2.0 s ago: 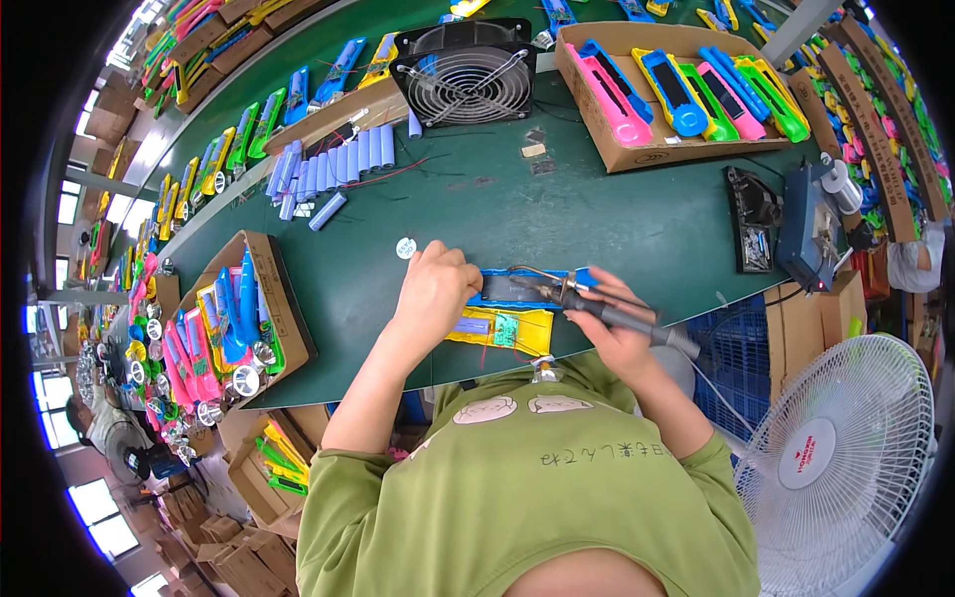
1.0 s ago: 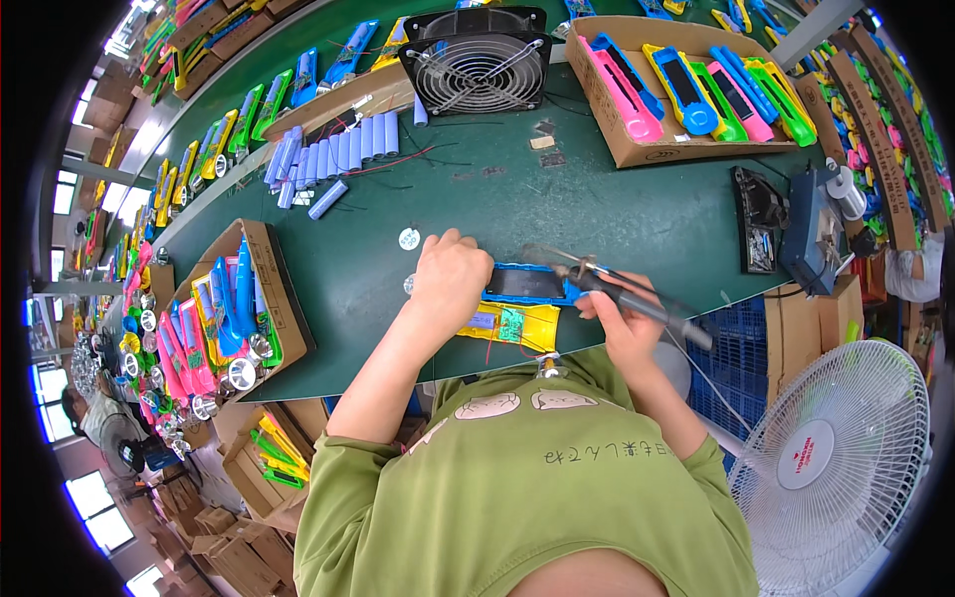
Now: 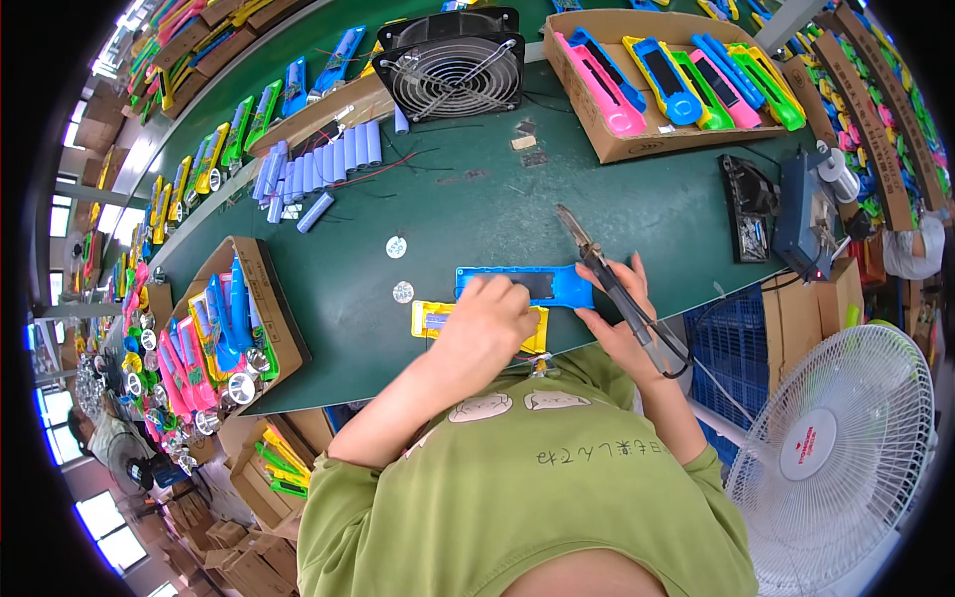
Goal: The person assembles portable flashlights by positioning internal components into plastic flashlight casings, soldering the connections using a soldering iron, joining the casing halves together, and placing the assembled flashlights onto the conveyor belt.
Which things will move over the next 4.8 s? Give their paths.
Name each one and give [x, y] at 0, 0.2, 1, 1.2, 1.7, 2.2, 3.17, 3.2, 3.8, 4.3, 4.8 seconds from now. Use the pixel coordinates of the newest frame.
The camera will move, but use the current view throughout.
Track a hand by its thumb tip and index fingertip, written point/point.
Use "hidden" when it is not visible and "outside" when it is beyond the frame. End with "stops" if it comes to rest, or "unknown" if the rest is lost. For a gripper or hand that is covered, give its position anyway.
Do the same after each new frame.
soldering iron with gray handle: [612, 284] [608, 281] [621, 270] [610, 271] [612, 277] [543, 311] [586, 309] [592, 319] [613, 337] [613, 336] [623, 340]
blue flashlight casing half: [525, 285] [522, 285] [496, 282] [497, 282] [497, 282] [496, 278] [500, 260] stops
yellow flashlight casing half with battery, circuit board and reflector: [480, 324] [479, 324] [482, 325] [482, 325] [482, 325] [485, 325] [496, 303] stops
left hand: [519, 337]/[531, 316] [517, 330]/[531, 315] [501, 288]/[499, 288] [500, 287]/[498, 287] [498, 286]/[499, 286] [499, 287]/[500, 284] [513, 321]/[515, 314] [513, 323]/[515, 316] [501, 325]/[498, 321] stops
right hand: [581, 309]/[600, 265] [579, 307]/[597, 262] [605, 274]/[608, 259] [592, 277]/[593, 265] [597, 280]/[601, 270] [520, 357]/[538, 288] [557, 327]/[572, 290] [562, 328]/[579, 298] [595, 340]/[606, 326] [596, 335]/[608, 321] [605, 340]/[615, 325]

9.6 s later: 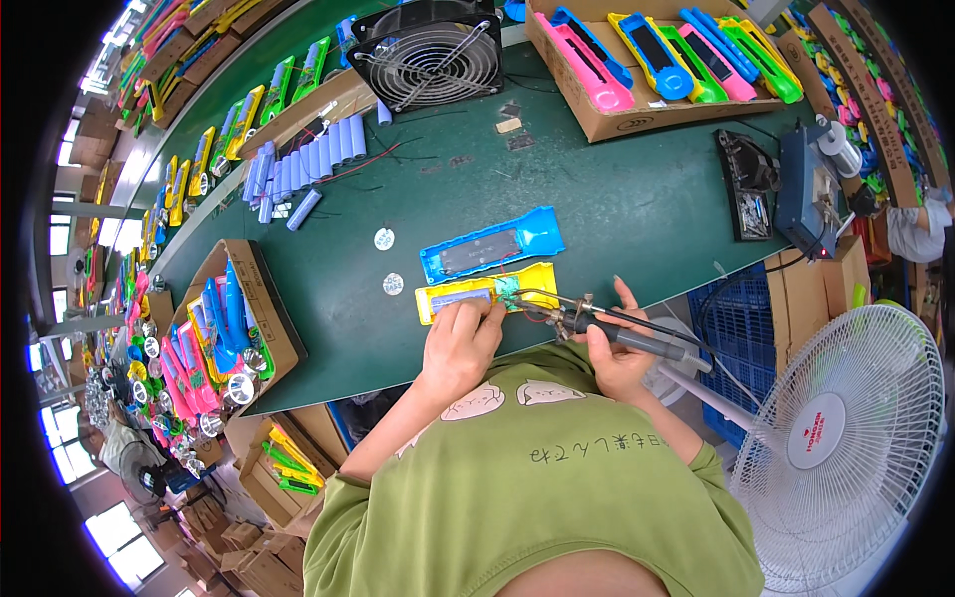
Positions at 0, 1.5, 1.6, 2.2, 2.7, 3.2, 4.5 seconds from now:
soldering iron with gray handle: [609, 331] [720, 263] [723, 262] [698, 274] [699, 271] [656, 78] [663, 247]
blue flashlight casing half: [492, 246] [488, 255] [478, 227] outside outside stops
yellow flashlight casing half with battery, circuit board and reflector: [486, 293] [502, 276] [494, 250] outside outside stops
yellow flashlight casing half with battery, circuit board and reflector: hidden outside outside outside outside [517, 175] [469, 315]
pink flashlight casing half: [588, 66] [588, 66] [588, 66] [588, 66] [588, 66] [588, 66] [579, 230]
blue flashlight casing half: [594, 46] [594, 46] [594, 46] [594, 46] [594, 46] [594, 46] [670, 145]
left hand: [489, 325]/[500, 305] [463, 301]/[422, 284] [448, 286]/[402, 260] outside outside [456, 228]/[497, 145] [450, 261]/[453, 250]
right hand: [584, 331]/[594, 316] [709, 252]/[720, 244] [712, 252]/[725, 242] [688, 263]/[704, 254] [688, 264]/[703, 253] [645, 86]/[651, 42] [640, 253]/[655, 234]

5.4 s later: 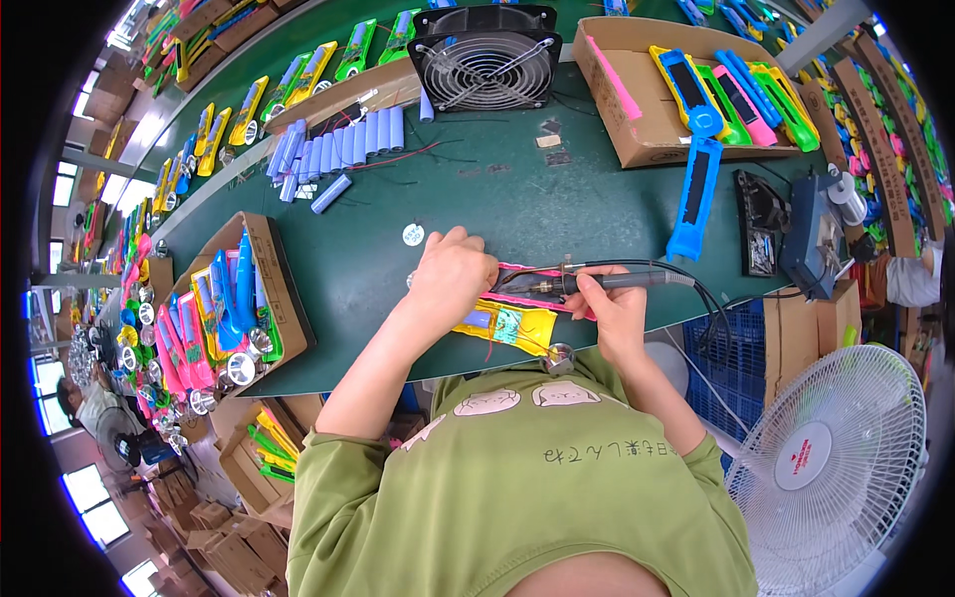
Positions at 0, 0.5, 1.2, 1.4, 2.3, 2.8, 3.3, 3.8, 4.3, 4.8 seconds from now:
soldering iron with gray handle: [592, 281] [589, 279] [623, 304] [620, 304] [594, 297] [647, 295] [627, 290] [646, 310] [558, 313] [594, 279]
yellow flashlight casing half with battery, circuit board and reflector: [500, 322] [500, 322] [500, 322] [500, 322] [500, 322] [500, 322] [500, 322] [500, 322] [504, 318] [522, 291]
pink flashlight casing half: [525, 287] [522, 286] [538, 287] [537, 288] [515, 281] [515, 279] [517, 278] [514, 279] [511, 276] [529, 249]
left hand: [484, 281]/[484, 283] [480, 280]/[481, 282] [479, 279]/[480, 281] [475, 281]/[481, 280] [514, 294]/[520, 286] [521, 284]/[520, 282] [516, 283]/[516, 281] [520, 280]/[518, 281] [518, 283]/[518, 278] [514, 325]/[526, 311]
right hand: [581, 276]/[579, 273] [573, 276]/[574, 273] [593, 319]/[619, 286] [588, 321]/[615, 286] [571, 312]/[592, 279] [636, 297]/[643, 281] [611, 290]/[616, 279] [628, 307]/[633, 294] [536, 349]/[563, 290] [571, 312]/[594, 251]

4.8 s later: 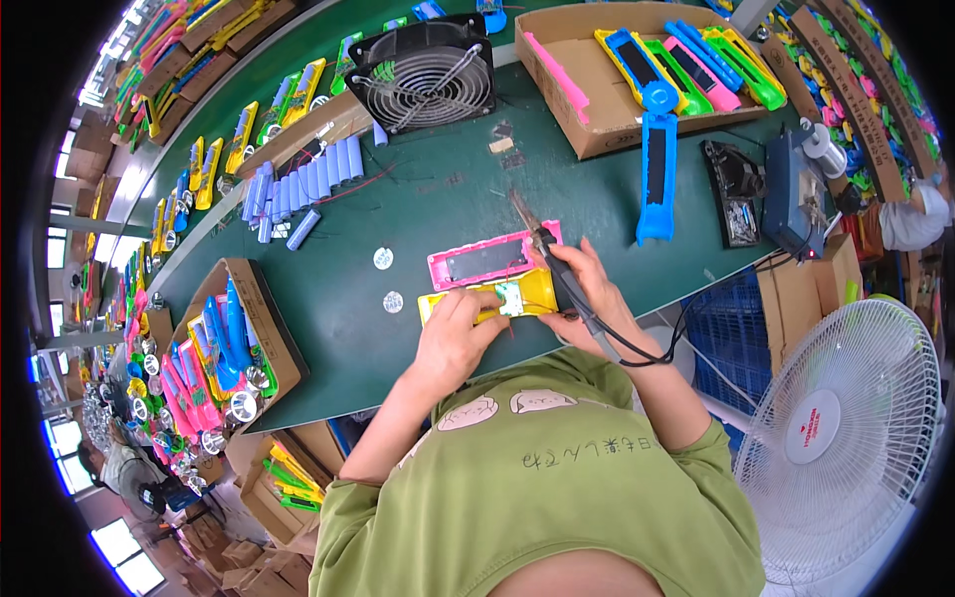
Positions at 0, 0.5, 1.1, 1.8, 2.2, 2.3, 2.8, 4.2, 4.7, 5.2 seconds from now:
soldering iron with gray handle: [564, 278] [594, 319] [613, 336] [611, 329] [606, 326] [606, 326] [617, 326] [611, 334] [611, 336] [541, 311]
left hand: [492, 333]/[502, 318] [491, 339]/[503, 325] [502, 329]/[509, 318] [497, 314]/[495, 309] stops
right hand: [548, 313]/[558, 250] [563, 336]/[584, 302] [583, 342]/[595, 325] [596, 329]/[606, 317] [588, 327]/[597, 314] [588, 327]/[597, 313] [601, 324]/[607, 310] [591, 333]/[601, 322] [589, 335]/[603, 324] [528, 306]/[525, 282]

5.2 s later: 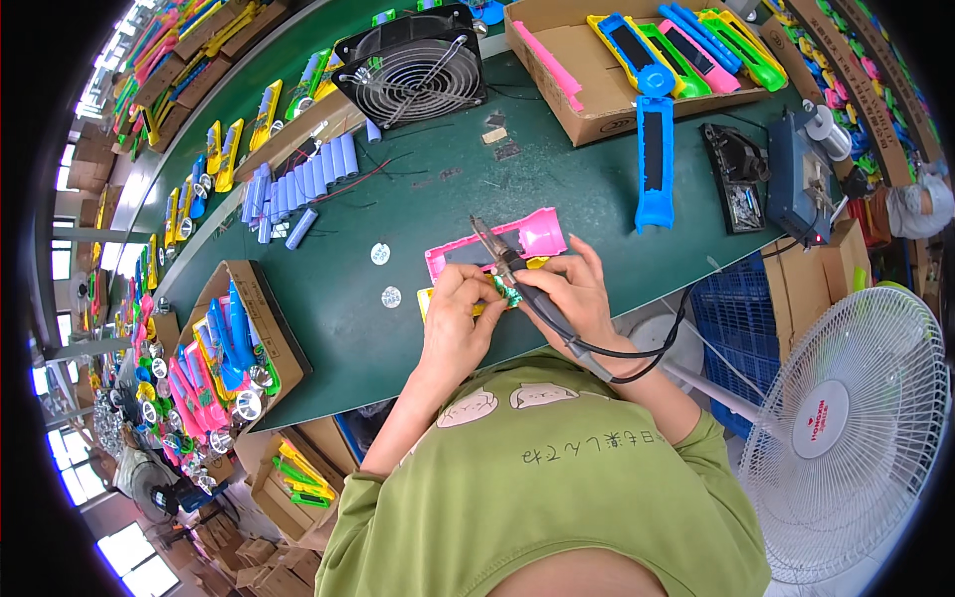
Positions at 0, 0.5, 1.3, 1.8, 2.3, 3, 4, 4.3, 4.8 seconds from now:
soldering iron with gray handle: [537, 303] [576, 312] [630, 318] [610, 327] stops
left hand: [498, 305]/[491, 299] [496, 306]/[489, 303] [496, 305]/[486, 301] [493, 303]/[487, 301] [492, 303]/[485, 301] [493, 304]/[484, 304] [425, 332]/[422, 320] [494, 316]/[499, 308] [492, 324]/[504, 307]
right hand: [524, 298]/[520, 274] [556, 282]/[555, 261] [612, 323]/[627, 304] [595, 333]/[601, 317] [587, 330]/[595, 310] [596, 328]/[605, 312] stops

